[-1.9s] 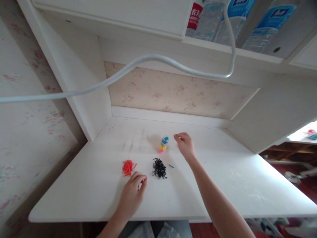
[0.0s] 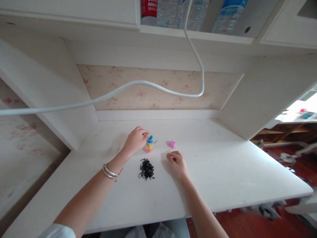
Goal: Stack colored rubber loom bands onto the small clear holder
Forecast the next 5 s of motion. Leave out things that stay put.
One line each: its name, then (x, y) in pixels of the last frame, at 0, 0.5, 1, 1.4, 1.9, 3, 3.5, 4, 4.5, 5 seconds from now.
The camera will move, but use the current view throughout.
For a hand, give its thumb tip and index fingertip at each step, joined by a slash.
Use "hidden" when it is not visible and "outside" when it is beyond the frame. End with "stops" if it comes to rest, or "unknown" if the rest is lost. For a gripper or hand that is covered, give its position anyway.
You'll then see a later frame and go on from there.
blue loom band: (156, 141) (156, 141) (148, 141) (127, 139) hidden hidden hidden hidden hidden hidden
red loom band: hidden hidden hidden hidden hidden hidden (119, 168) (119, 168) (141, 142) (149, 133)
left hand: (148, 134)/(149, 135) (126, 167)/(128, 167) (114, 185)/(117, 184) (113, 187)/(117, 186) (114, 187)/(117, 187) (113, 187)/(117, 186) (110, 183)/(108, 182) (105, 181)/(108, 180) (110, 181)/(111, 180) (113, 182)/(117, 179)
right hand: (168, 155)/(166, 157) (165, 153)/(164, 150) (160, 139)/(159, 140) (150, 136)/(149, 138) (152, 142)/(147, 138) (151, 141)/(144, 138) (146, 146)/(141, 144) (122, 166)/(122, 169) (144, 143)/(143, 145) (151, 133)/(150, 134)

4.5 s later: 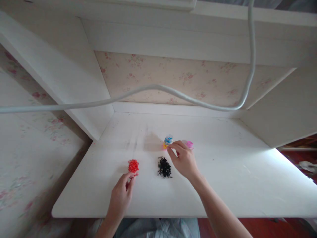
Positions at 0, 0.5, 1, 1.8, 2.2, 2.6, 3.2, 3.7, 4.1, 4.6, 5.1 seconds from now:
red loom band: (165, 146) (172, 136) hidden hidden hidden hidden hidden hidden hidden hidden hidden
red loom band: (136, 175) (141, 178) (163, 146) hidden hidden hidden hidden hidden hidden hidden hidden
red loom band: hidden hidden hidden hidden (136, 176) (136, 174) (170, 136) hidden hidden hidden hidden
red loom band: hidden hidden hidden hidden hidden hidden (129, 171) (128, 163) (166, 142) hidden hidden
left hand: (134, 179)/(134, 176) (139, 181)/(141, 178) (162, 149)/(162, 146) (159, 148)/(160, 146) (128, 178)/(129, 174) (130, 176)/(131, 171) (126, 174)/(127, 170) (126, 165)/(126, 163) (164, 143)/(164, 142) (168, 136)/(169, 136) (131, 175)/(132, 173)
right hand: (169, 148)/(166, 149) (175, 137)/(172, 137) (184, 170)/(180, 172) (183, 178)/(179, 179) (149, 181)/(147, 181) (140, 175)/(138, 176) (173, 137)/(171, 137) (182, 144)/(179, 145) (182, 173)/(178, 174) (184, 171)/(179, 173) (157, 176)/(153, 176)

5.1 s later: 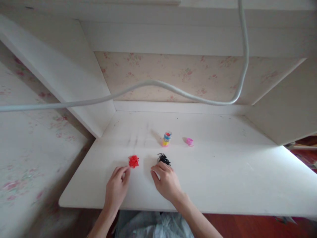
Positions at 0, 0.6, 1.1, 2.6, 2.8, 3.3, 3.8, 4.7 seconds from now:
red loom band: hidden (138, 161) (148, 157) (168, 134) hidden hidden hidden hidden
red loom band: hidden hidden (126, 164) (133, 155) (151, 147) (170, 132) hidden hidden
red loom band: hidden hidden hidden (149, 161) (149, 161) (149, 161) (149, 161) (154, 150)
left hand: (130, 170)/(131, 167) (128, 168)/(128, 166) (123, 168)/(124, 166) (130, 160)/(133, 157) (148, 149)/(151, 147) (169, 132)/(171, 132) (144, 152)/(146, 150) (125, 168)/(125, 166)
right hand: (154, 171)/(151, 171) (139, 163)/(140, 165) (149, 158)/(147, 159) (176, 141)/(173, 143) (174, 158)/(171, 161) (174, 165)/(170, 167) (172, 166)/(169, 168) (156, 151)/(154, 151)

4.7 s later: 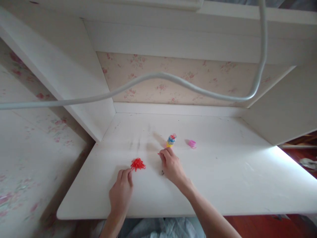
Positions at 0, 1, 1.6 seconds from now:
red loom band: (159, 153) (172, 136) hidden
right hand: (162, 154)/(160, 155) (172, 142)/(172, 137) (171, 142)/(172, 139)

